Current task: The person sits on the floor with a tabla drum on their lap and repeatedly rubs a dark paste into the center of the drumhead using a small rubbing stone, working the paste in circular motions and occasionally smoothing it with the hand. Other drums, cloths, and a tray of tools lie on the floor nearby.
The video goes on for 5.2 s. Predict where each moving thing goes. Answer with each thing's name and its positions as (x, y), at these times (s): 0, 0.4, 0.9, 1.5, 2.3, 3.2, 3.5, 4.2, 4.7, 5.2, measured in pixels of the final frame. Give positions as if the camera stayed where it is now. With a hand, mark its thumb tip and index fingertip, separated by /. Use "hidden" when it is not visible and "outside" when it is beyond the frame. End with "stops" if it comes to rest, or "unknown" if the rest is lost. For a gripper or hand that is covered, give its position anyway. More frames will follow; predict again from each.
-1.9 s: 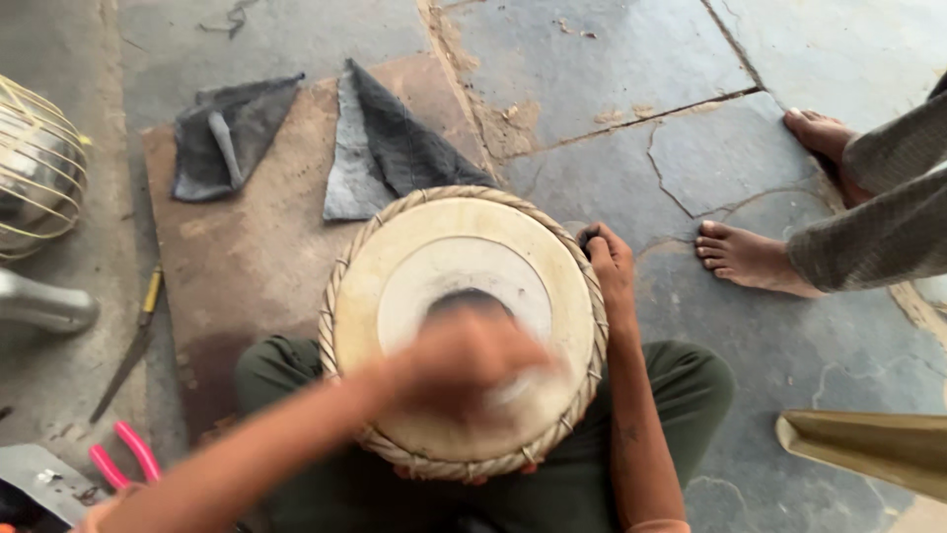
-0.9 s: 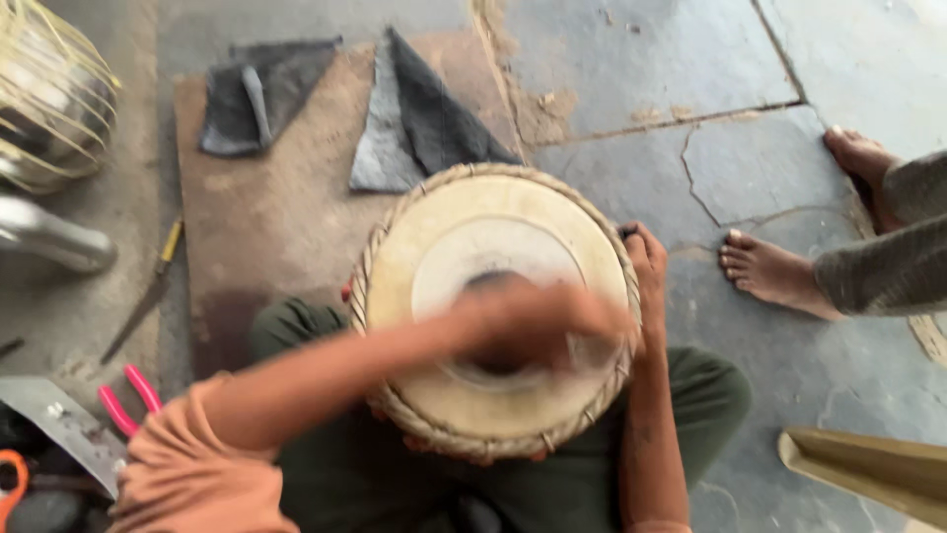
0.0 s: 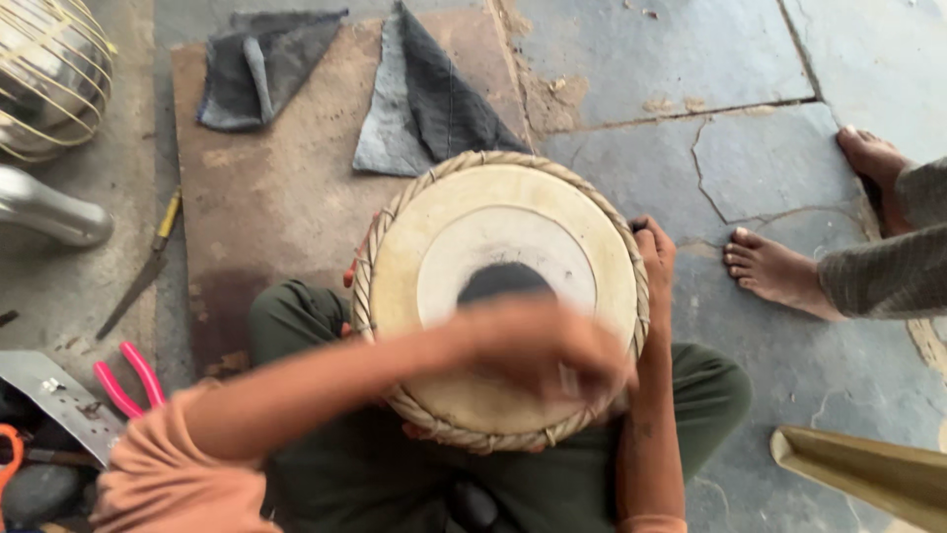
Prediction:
small dark rubbing stone: hidden (562, 438) (530, 345) (496, 246) (527, 240) (520, 235) (501, 234) (550, 394) (508, 303) (469, 222)
left hand: (584, 366)/(587, 360) (568, 415)/(553, 397) (538, 337)/(518, 331) (526, 288)/(511, 278) (559, 273)/(536, 262) (554, 271)/(537, 261) (531, 266)/(516, 260) (554, 344)/(532, 337) (517, 292)/(498, 283) (505, 269)/(486, 259)
right hand: (637, 229)/(621, 237) (635, 230)/(620, 239) (633, 228)/(618, 235) (631, 224)/(612, 224) (639, 225)/(617, 217) (629, 221)/(615, 232) (633, 221)/(617, 231) (637, 232)/(627, 219) (634, 225)/(615, 231) (642, 224)/(628, 220)

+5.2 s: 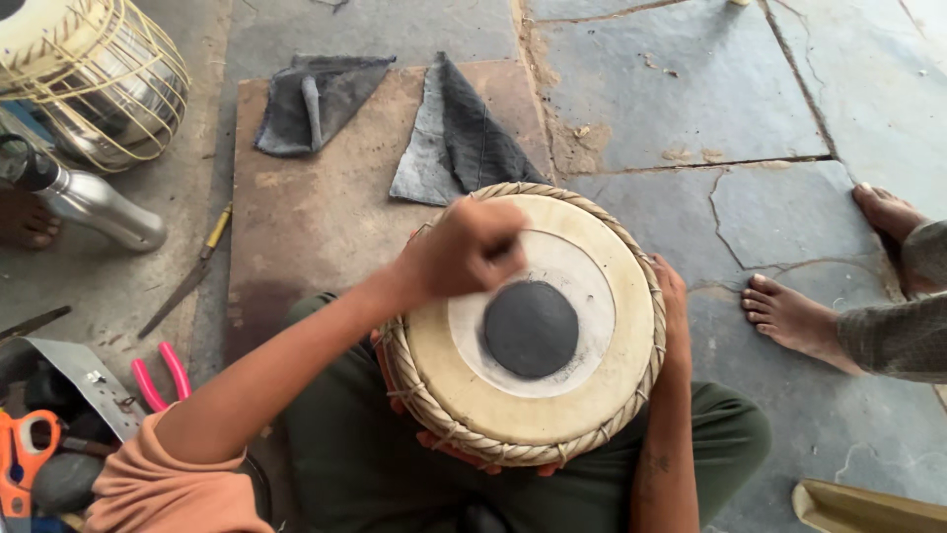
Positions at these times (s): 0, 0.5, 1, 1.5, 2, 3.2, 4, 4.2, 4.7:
small dark rubbing stone: (499, 249) (516, 251) (530, 325) (546, 418) (550, 416) (554, 428) (542, 429) (508, 255) (528, 324)
left hand: (530, 294)/(512, 284) (548, 312)/(535, 300) (549, 353)/(544, 339) (544, 405)/(542, 381) (542, 392)/(539, 372) (557, 393)/(543, 375) (539, 398)/(547, 385) (543, 321)/(531, 304) (542, 343)/(529, 327)
right hand: (661, 265)/(646, 261) (660, 259)/(641, 272) (657, 261)/(643, 278) (676, 258)/(672, 248) (653, 263)/(639, 275) (649, 270)/(629, 263) (656, 266)/(627, 263) (658, 265)/(634, 258) (654, 257)/(623, 262)

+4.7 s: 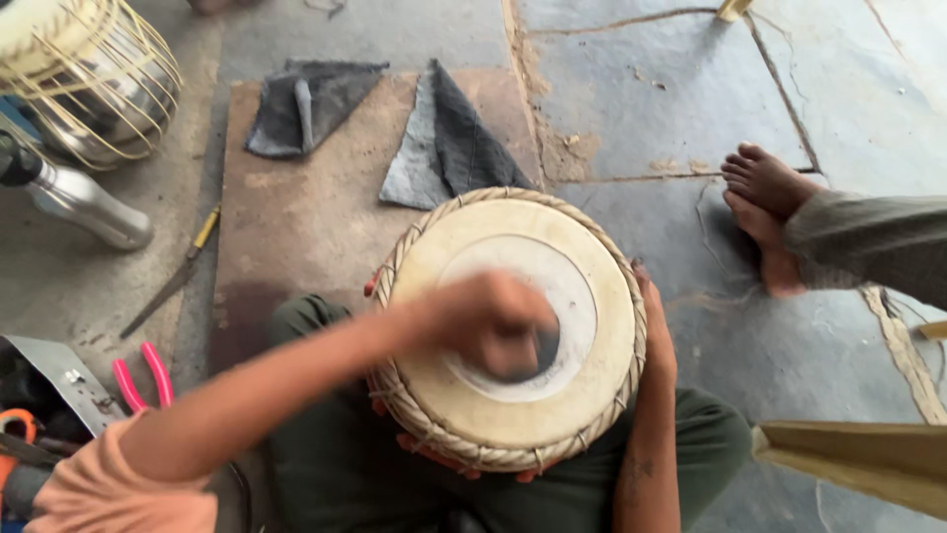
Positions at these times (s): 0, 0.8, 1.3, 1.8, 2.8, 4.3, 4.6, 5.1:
small dark rubbing stone: (512, 330) (573, 388) hidden hidden (502, 371) (503, 398) (502, 403) (507, 357)
left hand: (526, 349)/(513, 333) (572, 379)/(571, 361) (571, 359)/(576, 352) (551, 376)/(559, 369) (517, 365)/(501, 359) (450, 402)/(436, 351) (443, 406)/(448, 361) (453, 414)/(454, 366)
right hand: (640, 266)/(611, 271) (643, 274)/(618, 269) (647, 280)/(620, 275) (639, 279)/(610, 278) (605, 364)/(618, 326) (499, 391)/(491, 358) (481, 394)/(517, 340) (493, 357)/(510, 301)

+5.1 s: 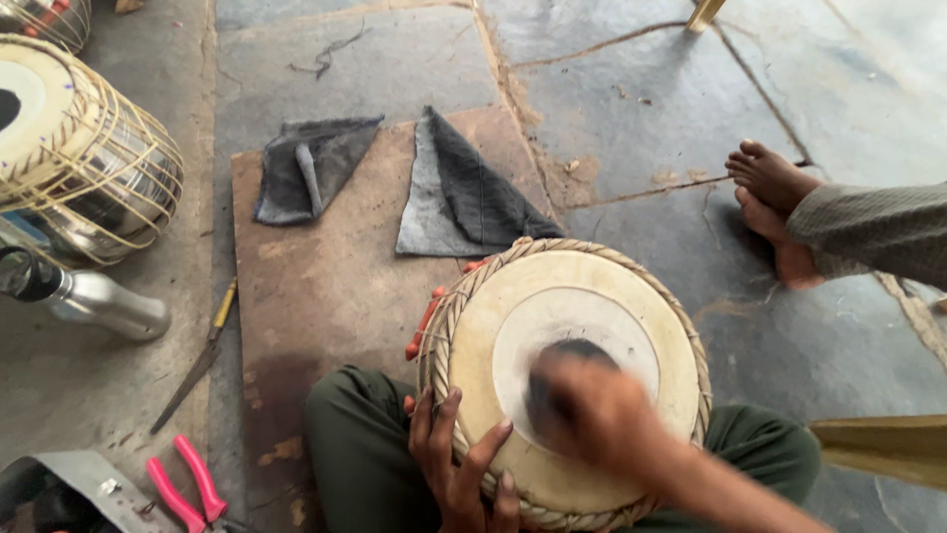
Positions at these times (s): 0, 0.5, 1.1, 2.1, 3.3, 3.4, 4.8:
small dark rubbing stone: (559, 403) (622, 285) (539, 455) hidden hidden (609, 272) (626, 256)
left hand: (516, 471)/(508, 420) (528, 473)/(520, 422) (546, 470)/(517, 413) (537, 467)/(528, 412) (533, 466)/(526, 414) (536, 473)/(532, 422) (515, 472)/(484, 411)
right hand: (544, 404)/(554, 346) (577, 314)/(596, 300) (564, 401)/(550, 368) (565, 340)/(564, 326) (561, 405)/(548, 383) (574, 311)/(571, 295) (603, 262)/(608, 250)

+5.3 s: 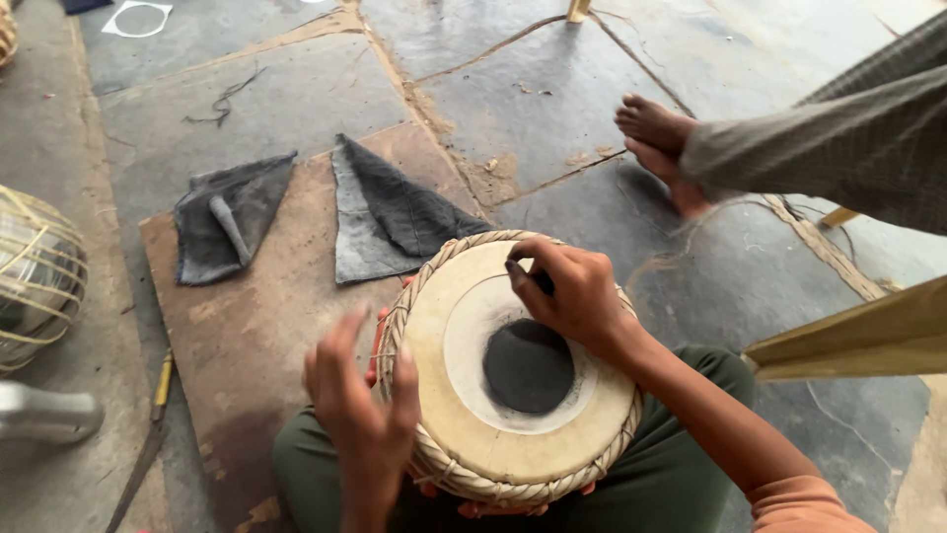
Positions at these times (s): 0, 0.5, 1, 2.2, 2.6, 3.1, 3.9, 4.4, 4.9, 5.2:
small dark rubbing stone: (542, 281) hidden hidden hidden hidden hidden hidden hidden hidden (545, 253)
left hand: (419, 355)/(379, 317) (464, 309)/(449, 258) (462, 316)/(456, 264) (458, 320)/(451, 272) (454, 319)/(446, 269) (449, 308)/(435, 264) (451, 350)/(431, 302) (491, 443)/(449, 392) (497, 452)/(454, 406) (506, 460)/(457, 410)
right hand: (524, 280)/(527, 267) (490, 362)/(486, 333) (466, 437)/(458, 424) (497, 421)/(512, 408) (496, 462)/(505, 451) (480, 427)/(495, 409) (514, 372)/(505, 350) (521, 341)/(519, 307) (502, 367)/(490, 342) (527, 246)/(529, 236)

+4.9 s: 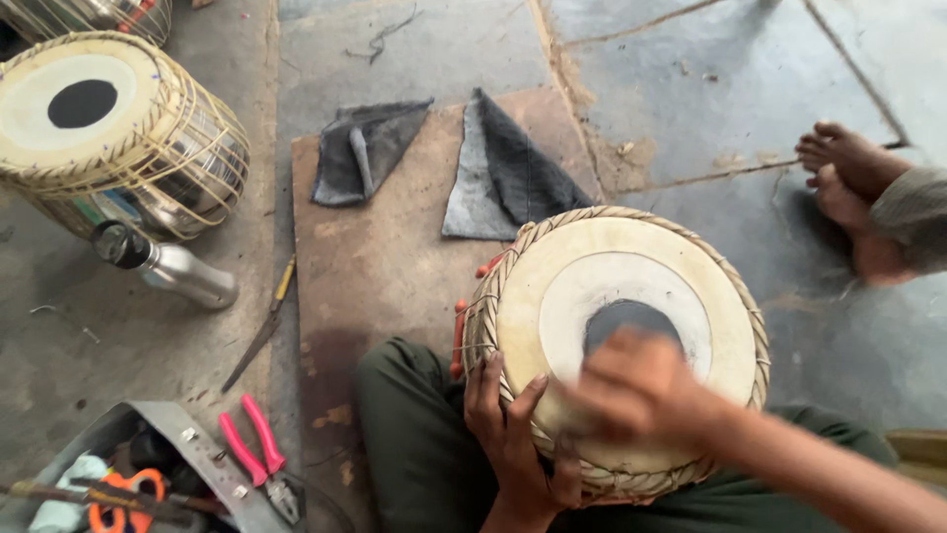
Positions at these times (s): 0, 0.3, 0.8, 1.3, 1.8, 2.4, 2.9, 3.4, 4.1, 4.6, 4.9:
small dark rubbing stone: hidden (675, 254) (675, 254) (674, 257) (677, 255) (679, 255) (735, 284) (733, 305) (731, 345) (722, 352) (728, 354)
left hand: (565, 442)/(533, 383) (572, 453)/(535, 388) (559, 448)/(524, 394) (505, 441)/(491, 437) (635, 425)/(622, 322) (638, 414)/(630, 314) (610, 439)/(583, 361) (632, 472)/(618, 397) (653, 492)/(599, 355) (654, 469)/(630, 341) (645, 497)/(643, 398)
right hand: (593, 361)/(588, 332) (655, 242)/(661, 232) (646, 240)/(651, 231) (643, 239)/(645, 233) (647, 236)/(649, 227) (649, 236)/(651, 226) (786, 243)/(751, 238) (761, 270)/(740, 254) (723, 320)/(714, 303) (716, 326)/(709, 308) (733, 329)/(729, 311)

